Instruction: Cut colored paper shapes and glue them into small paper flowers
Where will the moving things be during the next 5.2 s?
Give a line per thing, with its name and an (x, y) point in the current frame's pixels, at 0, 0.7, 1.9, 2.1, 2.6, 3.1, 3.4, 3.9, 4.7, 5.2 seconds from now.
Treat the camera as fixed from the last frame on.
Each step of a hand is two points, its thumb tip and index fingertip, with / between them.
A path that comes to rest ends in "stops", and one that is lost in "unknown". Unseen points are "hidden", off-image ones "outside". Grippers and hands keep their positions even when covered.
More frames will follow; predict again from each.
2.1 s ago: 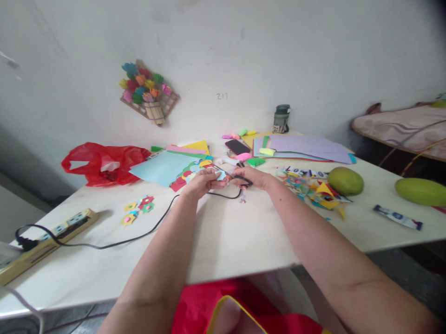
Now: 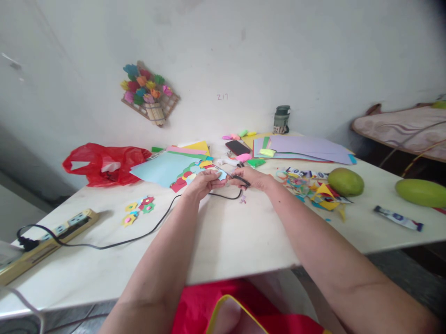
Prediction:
black-handled scissors: (231, 175) (238, 166) (239, 165) (238, 166) (238, 165) (235, 168) (237, 165) (238, 164) (241, 163) (238, 164)
left hand: (221, 174)/(220, 175) (224, 180)/(222, 174) (228, 184)/(225, 176) (228, 185)/(225, 176) (219, 175)/(222, 174) (221, 178)/(219, 177) (221, 176)/(219, 175) (225, 174)/(225, 172) stops
right hand: (228, 183)/(228, 183) (231, 177)/(232, 169) (229, 175)/(233, 167) (231, 177)/(232, 169) (232, 175)/(233, 167) (231, 177)/(229, 167) (231, 174)/(232, 166) (231, 173)/(233, 165) (233, 171)/(235, 163) (233, 175)/(232, 165)

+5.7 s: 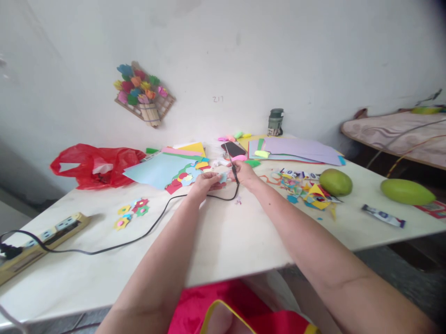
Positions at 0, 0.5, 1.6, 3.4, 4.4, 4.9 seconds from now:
black-handled scissors: (233, 167) (230, 169) (232, 166) hidden (224, 178) (224, 179)
small light blue paper piece: (223, 177) (222, 180) (220, 174) (207, 172) stops
left hand: (224, 176)/(221, 178) (224, 177)/(221, 179) (222, 178)/(216, 179) (211, 172)/(208, 174) stops

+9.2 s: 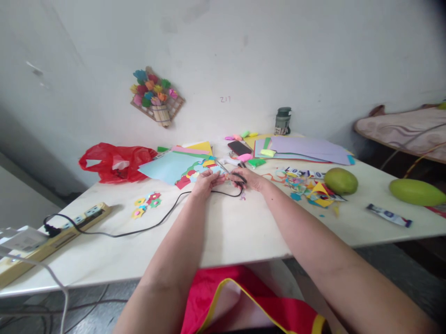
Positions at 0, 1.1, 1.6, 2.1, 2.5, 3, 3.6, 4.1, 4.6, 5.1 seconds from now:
small light blue paper piece: (217, 170) (219, 170) (220, 171) (220, 171) (220, 171) (221, 171) (224, 172) (226, 174) (224, 173) (221, 172)
right hand: (227, 176)/(230, 181) (226, 177)/(229, 180) (226, 177)/(229, 180) (226, 177)/(229, 180) (226, 178)/(229, 179) (226, 178)/(229, 178) (229, 179)/(230, 174) (230, 177)/(230, 169) (227, 178)/(228, 171) (229, 174)/(231, 180)

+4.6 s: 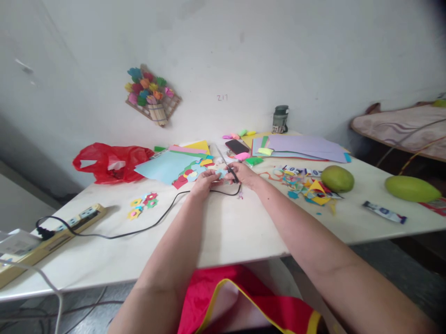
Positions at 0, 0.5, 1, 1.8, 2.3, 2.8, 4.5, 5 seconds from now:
right hand: (224, 177)/(225, 170) (226, 174)/(228, 179) (225, 174)/(228, 179) (227, 176)/(231, 180) (228, 177)/(233, 180) unknown

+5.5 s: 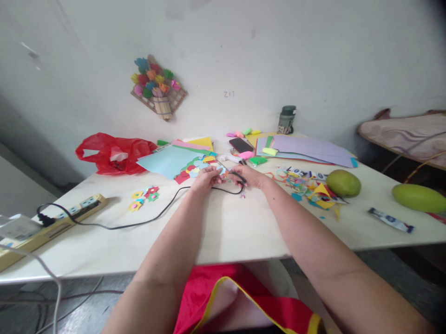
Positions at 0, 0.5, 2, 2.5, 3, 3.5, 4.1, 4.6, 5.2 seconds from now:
black-handled scissors: (229, 172) (229, 172) (234, 163) (235, 172) stops
right hand: (227, 178)/(230, 180) (225, 178)/(228, 179) (228, 173)/(231, 165) (232, 178)/(237, 178) (235, 180)/(239, 181) stops

